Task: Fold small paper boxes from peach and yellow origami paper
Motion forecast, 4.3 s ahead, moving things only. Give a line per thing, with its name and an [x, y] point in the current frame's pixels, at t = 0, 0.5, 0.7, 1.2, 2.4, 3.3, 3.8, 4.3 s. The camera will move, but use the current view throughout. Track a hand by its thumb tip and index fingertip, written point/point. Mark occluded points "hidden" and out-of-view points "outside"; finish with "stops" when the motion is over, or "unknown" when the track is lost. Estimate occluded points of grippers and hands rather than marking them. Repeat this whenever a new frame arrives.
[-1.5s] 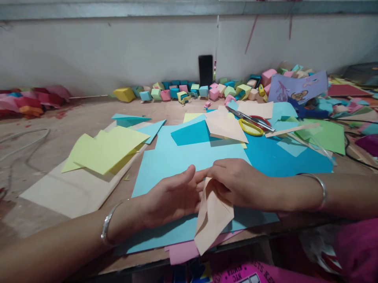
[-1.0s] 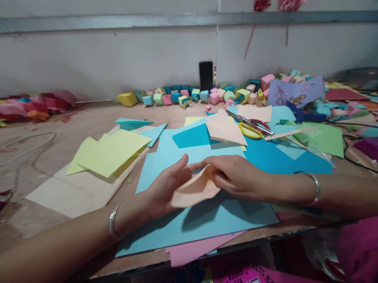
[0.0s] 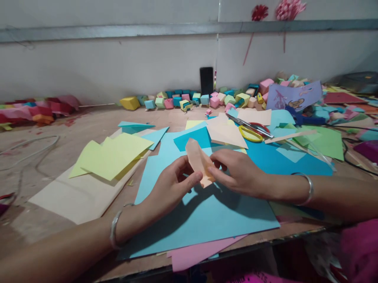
peach origami paper box: [200, 164] [202, 164] [204, 165] [207, 171] [199, 185] [208, 173] [212, 174] [208, 182]
left hand: [205, 171]/[203, 169] [204, 174]/[202, 159] [205, 178]/[206, 158] [204, 183]/[212, 165] [195, 178]/[196, 179] [205, 181]/[200, 175] [207, 188]/[211, 173] [199, 176]/[205, 178]
right hand: [211, 169]/[217, 172] [214, 167]/[209, 168] [213, 165]/[209, 166] [214, 165]/[212, 162] [209, 183]/[204, 176] [212, 168]/[210, 166] [216, 170]/[210, 171] [209, 179]/[207, 174]

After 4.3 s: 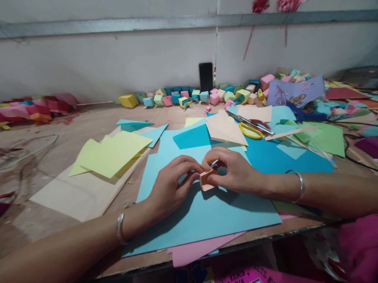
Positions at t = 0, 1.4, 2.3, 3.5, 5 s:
peach origami paper box: [207, 179] [214, 182] [208, 186] [198, 192] [195, 195]
left hand: [198, 174]/[204, 175] [204, 177]/[203, 174] [198, 182]/[203, 186] [196, 181]/[200, 184] [189, 185]/[198, 187]
right hand: [208, 177]/[207, 172] [210, 174]/[211, 177] [213, 184]/[212, 183] [211, 179]/[205, 182] [208, 184]/[204, 187]

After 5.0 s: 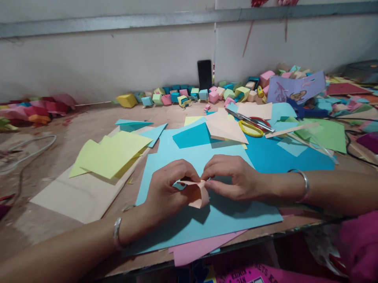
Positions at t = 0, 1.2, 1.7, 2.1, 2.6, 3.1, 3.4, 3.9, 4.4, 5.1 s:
peach origami paper box: [196, 194] [200, 201] [198, 195] [203, 196] [206, 193] [209, 194] [209, 193] [211, 196] [211, 198] [207, 193]
left hand: [189, 184]/[198, 187] [191, 191]/[195, 188] [192, 187]/[195, 183] [204, 191]/[199, 184] [201, 188]/[201, 192] [202, 187]/[205, 191] [201, 189]/[205, 193] [206, 189]/[208, 193] [205, 188]/[208, 189] [205, 172]/[206, 164]
right hand: [208, 183]/[204, 186] [206, 187]/[207, 191] [208, 174]/[204, 178] [211, 192]/[211, 191] [215, 185]/[213, 185] [215, 185]/[215, 185] [210, 188]/[214, 187] [209, 189]/[213, 189] [218, 190]/[216, 195] [212, 183]/[213, 185]

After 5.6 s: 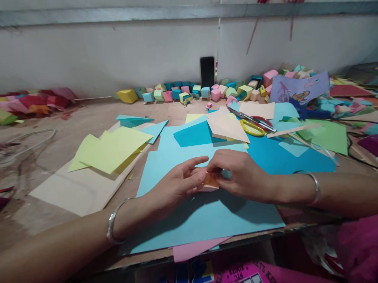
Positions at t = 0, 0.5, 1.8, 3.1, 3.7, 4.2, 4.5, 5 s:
left hand: [209, 173]/[213, 158] [211, 179]/[218, 160] [210, 174]/[220, 183] [211, 176]/[223, 180] [209, 177]/[224, 175] [211, 185]/[226, 185] [212, 184]/[226, 187] [207, 171]/[220, 174]
right hand: [214, 174]/[213, 177] [212, 175]/[221, 181] [212, 175]/[214, 181] [217, 175]/[222, 179] [217, 177]/[219, 181] [215, 179]/[220, 182] [212, 179]/[220, 182] [212, 167]/[210, 169]

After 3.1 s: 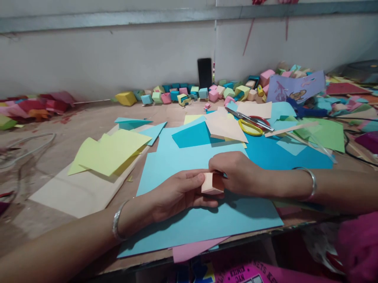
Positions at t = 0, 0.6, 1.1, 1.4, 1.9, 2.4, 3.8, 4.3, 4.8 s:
peach origami paper box: [212, 184] [210, 186] [211, 187] [211, 189] [207, 177] [202, 172] [177, 118] stops
left hand: [209, 177]/[221, 180] [208, 178]/[222, 175] [210, 185]/[224, 185] [210, 184]/[224, 187] [205, 171]/[218, 174] [196, 163]/[208, 171] [206, 208]/[217, 199] [214, 212]/[219, 203] [212, 211]/[219, 202]
right hand: [215, 176]/[221, 179] [216, 177]/[217, 181] [213, 179]/[219, 182] [211, 180]/[219, 182] [210, 168]/[209, 169] [205, 182]/[196, 165] [189, 104]/[190, 101] unknown

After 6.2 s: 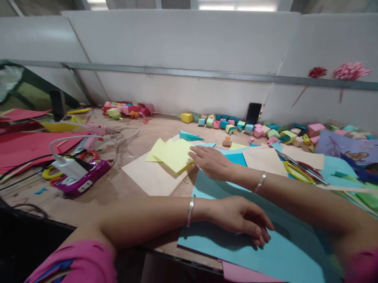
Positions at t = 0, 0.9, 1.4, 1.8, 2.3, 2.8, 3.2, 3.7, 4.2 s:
yellow origami paper sheet: [177, 153] [174, 153] [209, 134] [256, 150] [282, 154] [250, 169] [241, 161] [239, 154] [250, 152]
left hand: [269, 239]/[275, 236] [268, 240]/[276, 238] [269, 239]/[274, 234] [239, 181]/[241, 173] [246, 165]/[234, 155] [254, 179]/[251, 179] [244, 169]/[247, 170] [238, 161]/[240, 165] [232, 159]/[225, 157]
right hand: [200, 162]/[192, 156] [181, 156]/[192, 159] [224, 126]/[223, 136] [276, 143]/[269, 147] [303, 168]/[291, 176] [272, 184]/[270, 178] [258, 189]/[258, 163] [270, 175]/[273, 178] [279, 167]/[282, 171]

